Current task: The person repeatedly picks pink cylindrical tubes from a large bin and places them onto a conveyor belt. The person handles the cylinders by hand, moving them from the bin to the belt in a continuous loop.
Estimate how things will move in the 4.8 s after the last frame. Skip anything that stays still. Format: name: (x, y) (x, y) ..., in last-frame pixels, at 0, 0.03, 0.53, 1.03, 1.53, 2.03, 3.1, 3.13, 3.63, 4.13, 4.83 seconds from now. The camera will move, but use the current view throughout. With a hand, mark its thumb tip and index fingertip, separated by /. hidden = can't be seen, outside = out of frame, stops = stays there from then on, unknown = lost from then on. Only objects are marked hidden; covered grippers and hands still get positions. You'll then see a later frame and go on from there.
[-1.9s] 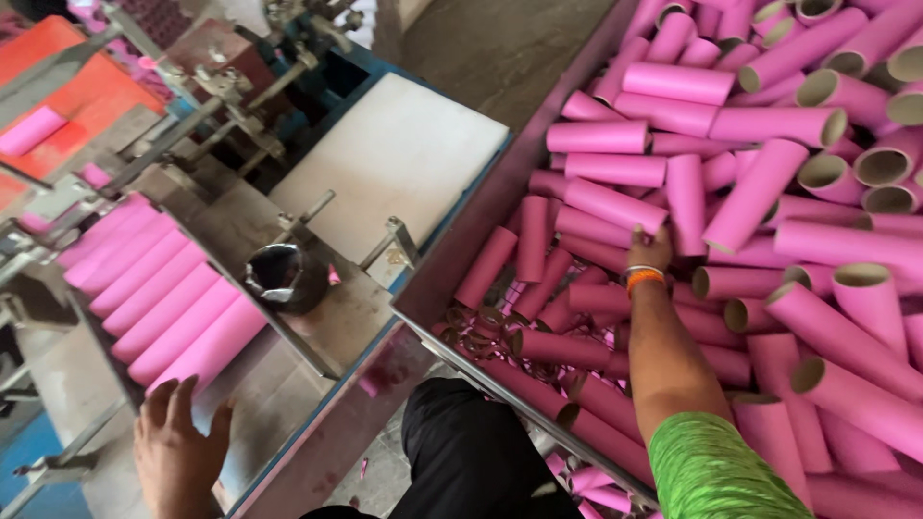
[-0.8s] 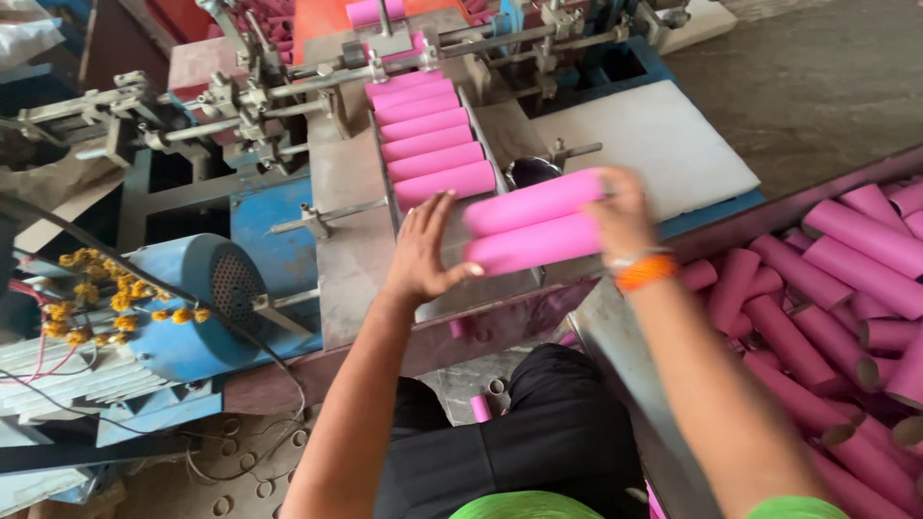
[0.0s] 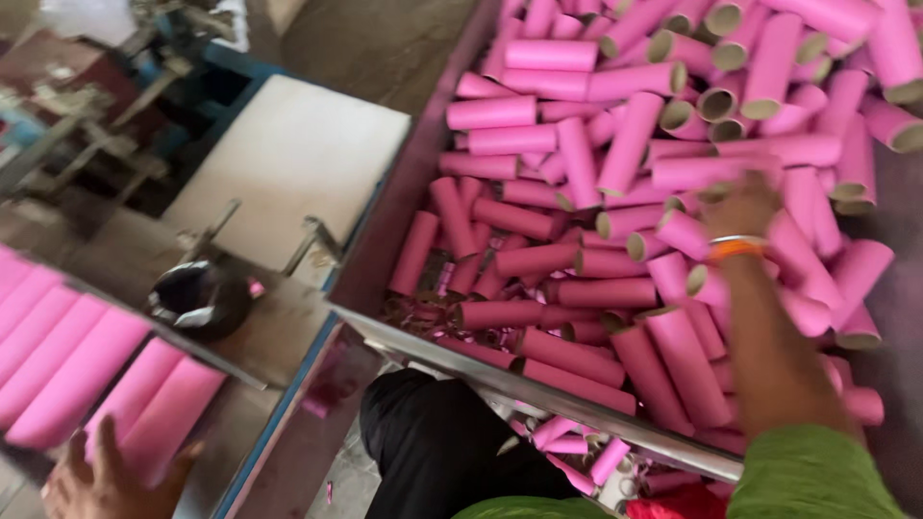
pair of pink tubes: (153, 409) (150, 408) (59, 367) stops
pair of pink tubes: hidden hidden hidden (489, 292) (502, 288) (469, 286) (168, 391) (167, 389) (84, 389) (14, 370) (14, 370)
pair of pink tubes: hidden hidden hidden hidden hidden hidden hidden hidden hidden (476, 318) (458, 207)
left hand: (196, 447)/(107, 427) (193, 444)/(108, 432) (178, 450)/(101, 434) (185, 425)/(106, 405) (193, 427)/(117, 402) (191, 426)/(112, 404) (230, 413)/(147, 368) (226, 414)/(146, 369) (154, 400)/(80, 372) (157, 430)/(81, 412) (167, 423)/(87, 408)
right hand: (701, 194)/(737, 177) (748, 187)/(790, 175) (651, 240)/(687, 219) (492, 307)/(488, 265) (553, 303)/(534, 280) (516, 298)/(490, 280) (237, 307)/(211, 311) (239, 303)/(214, 308) (542, 221)/(546, 211) (435, 284)/(449, 265) (503, 150)/(486, 146)

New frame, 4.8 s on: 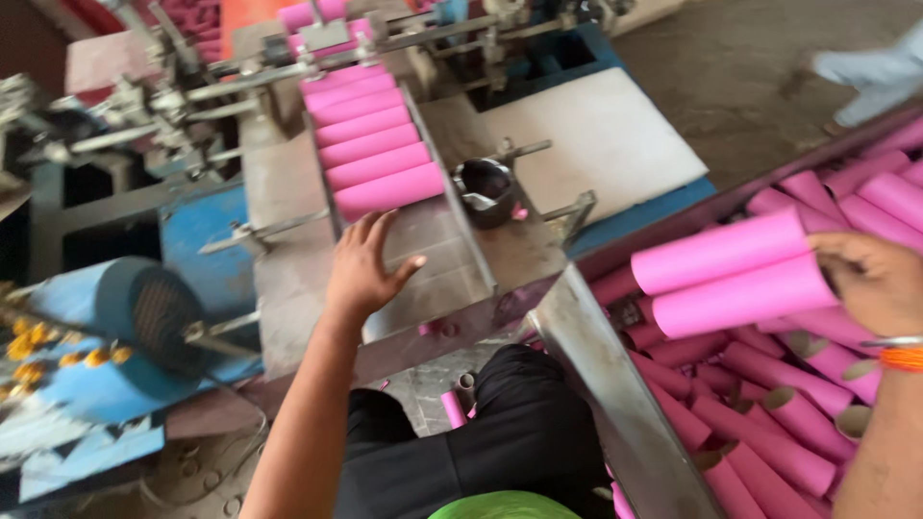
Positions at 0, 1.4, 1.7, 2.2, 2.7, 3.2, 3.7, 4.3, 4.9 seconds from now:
pair of pink tubes: (733, 274) (400, 174) stops
pair of pink tubes: hidden (643, 384) (637, 376) (652, 379) (775, 418) (495, 242) (424, 232) (414, 171) (414, 171)
pair of pink tubes: hidden hidden hidden hidden hidden hidden hidden (634, 366) (614, 363)
left hand: (419, 260)/(389, 213) (398, 260)/(375, 205) (403, 256)/(378, 209) (402, 259)/(378, 211) (412, 262)/(388, 209) (427, 293)/(404, 202) (423, 282)/(401, 207) (392, 258)/(362, 210) (396, 263)/(375, 214)
right hand: (819, 257)/(803, 244) (707, 444)/(660, 389) (675, 431)/(671, 405) (712, 405)/(709, 397) (856, 434)/(850, 418) (577, 232)/(559, 215) (609, 255)/(606, 235) (713, 394)/(701, 373) (657, 383)/(648, 370)

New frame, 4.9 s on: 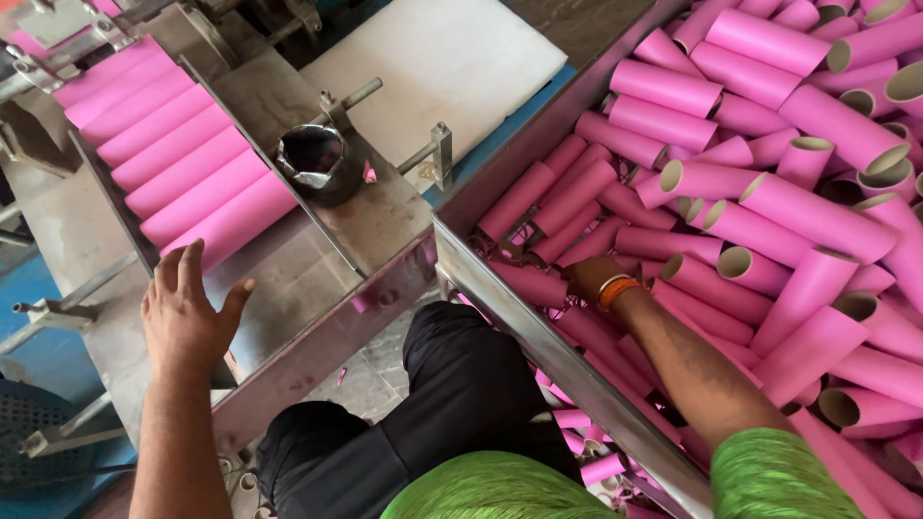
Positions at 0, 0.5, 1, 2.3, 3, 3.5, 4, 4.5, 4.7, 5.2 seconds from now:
pair of pink tubes: (531, 284) (581, 292) (501, 175) (228, 227) (186, 187) stops
pink tube: hidden hidden hidden hidden hidden (586, 238) (284, 257) (258, 253) (243, 241) (178, 172)
left hand: (249, 288)/(195, 244) (254, 284)/(198, 243) (244, 294)/(176, 238) (287, 241)/(235, 185) (244, 289)/(182, 233) (256, 281)/(191, 237) (265, 300)/(243, 262) (255, 281)/(210, 231) (249, 275)/(194, 238) (253, 270)/(200, 228)
right hand: (573, 287)/(563, 278) (638, 309)/(623, 281) (589, 168)/(600, 135) (599, 212)/(597, 201) (622, 299)/(615, 285) (594, 152)/(579, 147) (399, 221)/(383, 197) (591, 323)/(574, 288) (585, 294)/(578, 282) (587, 228)/(574, 231)

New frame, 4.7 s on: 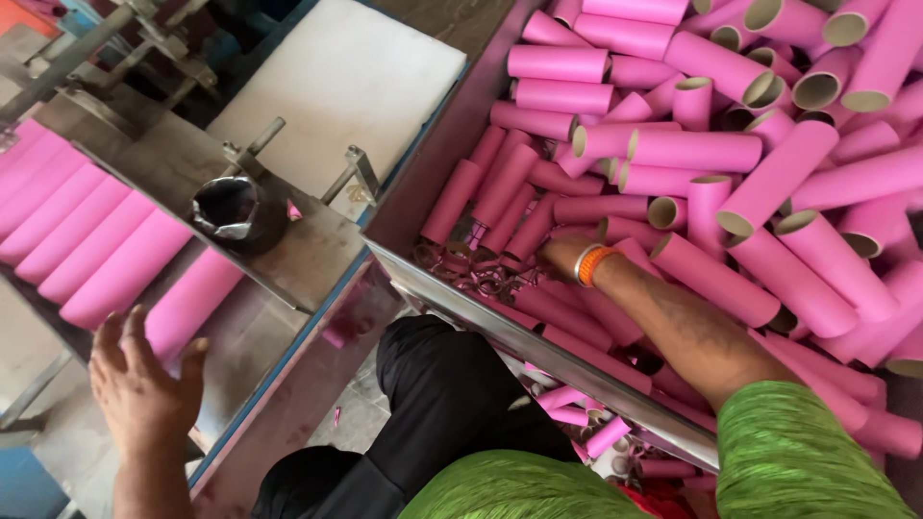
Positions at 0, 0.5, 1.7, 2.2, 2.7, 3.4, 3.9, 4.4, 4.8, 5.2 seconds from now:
pink tube: (190, 306) (102, 255) (102, 255) (102, 255) (102, 255) (102, 255) hidden hidden hidden hidden
pair of pink tubes: hidden (544, 263) (196, 309) (100, 255) stops
pair of pink tubes: hidden hidden hidden (580, 311) (386, 153) (218, 303) (173, 304) (126, 270) stops
pair of pink tubes: hidden hidden hidden hidden hidden hidden hidden (557, 316) (432, 168) (248, 306)
left hand: (203, 339)/(135, 317) (205, 334)/(139, 305) (214, 343)/(129, 311) (197, 338)/(124, 315) (237, 361)/(137, 312) (255, 360)/(179, 294) (183, 346)/(97, 325) (181, 350)/(109, 330) (194, 348)/(126, 317) (266, 374)/(171, 300)
right hand: (551, 273)/(543, 264) (530, 213)/(520, 218) (612, 256)/(599, 242) (568, 274)/(568, 270) (452, 107)/(448, 61) (502, 186)/(502, 173) (534, 295)/(522, 285) (526, 274)/(524, 271) (484, 133)/(479, 103) (229, 289)/(234, 282)

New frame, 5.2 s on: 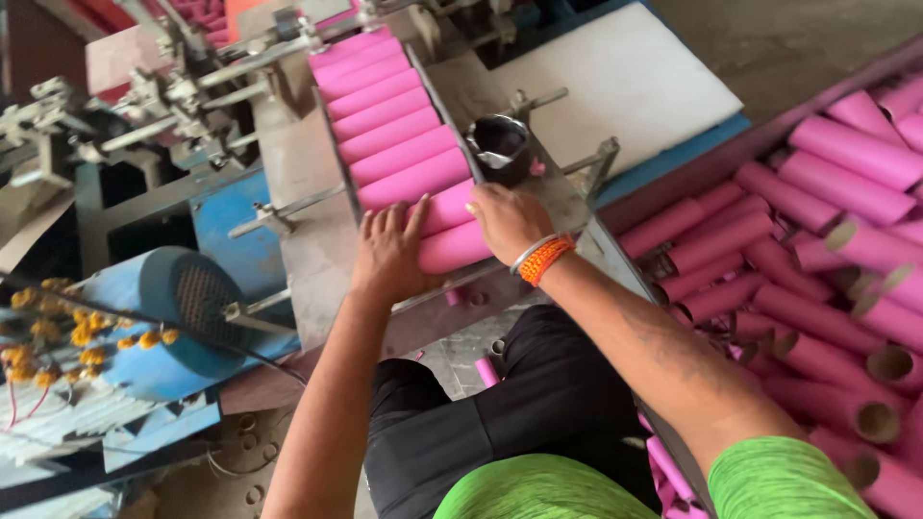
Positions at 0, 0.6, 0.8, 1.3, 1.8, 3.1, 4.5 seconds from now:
pair of pink tubes: (453, 228) (424, 235) (416, 220) (404, 195) stops
pair of pink tubes: hidden (672, 332) (660, 325) (685, 285) (762, 391) (439, 231) (470, 161)
left hand: (448, 284)/(422, 194) (438, 265)/(410, 197) (427, 241)/(387, 194) (419, 237)/(380, 196) (422, 246)/(393, 201) (452, 284)/(414, 208) (428, 237)/(391, 194)
right hand: (468, 205)/(472, 202) (725, 340)/(726, 323) (689, 344)/(704, 308) (712, 265)/(733, 264) (813, 372)/(821, 362) (665, 226)/(666, 215) (778, 325)/(774, 307)

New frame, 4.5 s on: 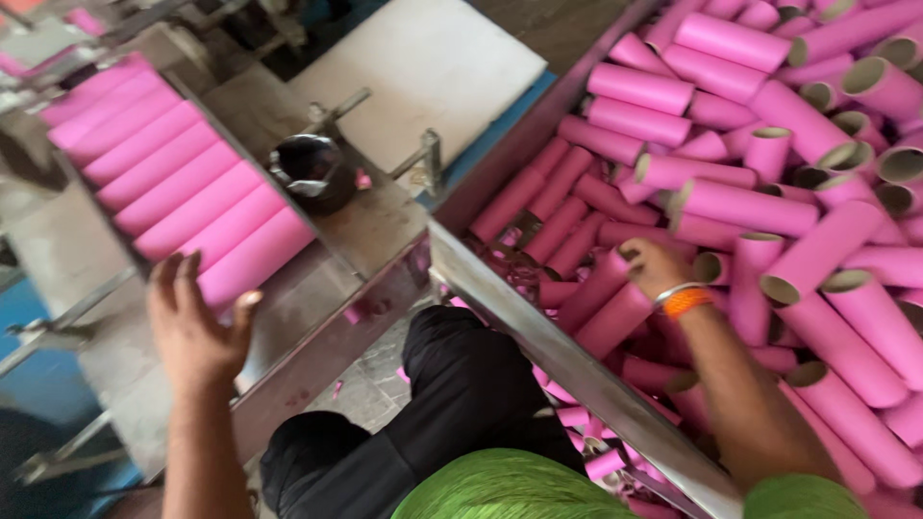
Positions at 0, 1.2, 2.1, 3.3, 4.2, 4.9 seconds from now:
pair of pink tubes: (606, 304) (279, 270) (210, 213) stops
pair of pink tubes: hidden (583, 307) (575, 304) (299, 286) (259, 273) (245, 248)
pair of pink tubes: hidden hidden hidden hidden (726, 216) (706, 224)
left hand: (262, 290)/(196, 253) (290, 306)/(228, 246) (268, 296)/(204, 251) (302, 347)/(219, 264) (257, 304)/(182, 266) unknown
right hand: (633, 265)/(627, 249) (624, 250)/(627, 249) (603, 288)/(600, 252) (322, 241)/(310, 218) (668, 259)/(691, 235) (754, 245)/(759, 205)

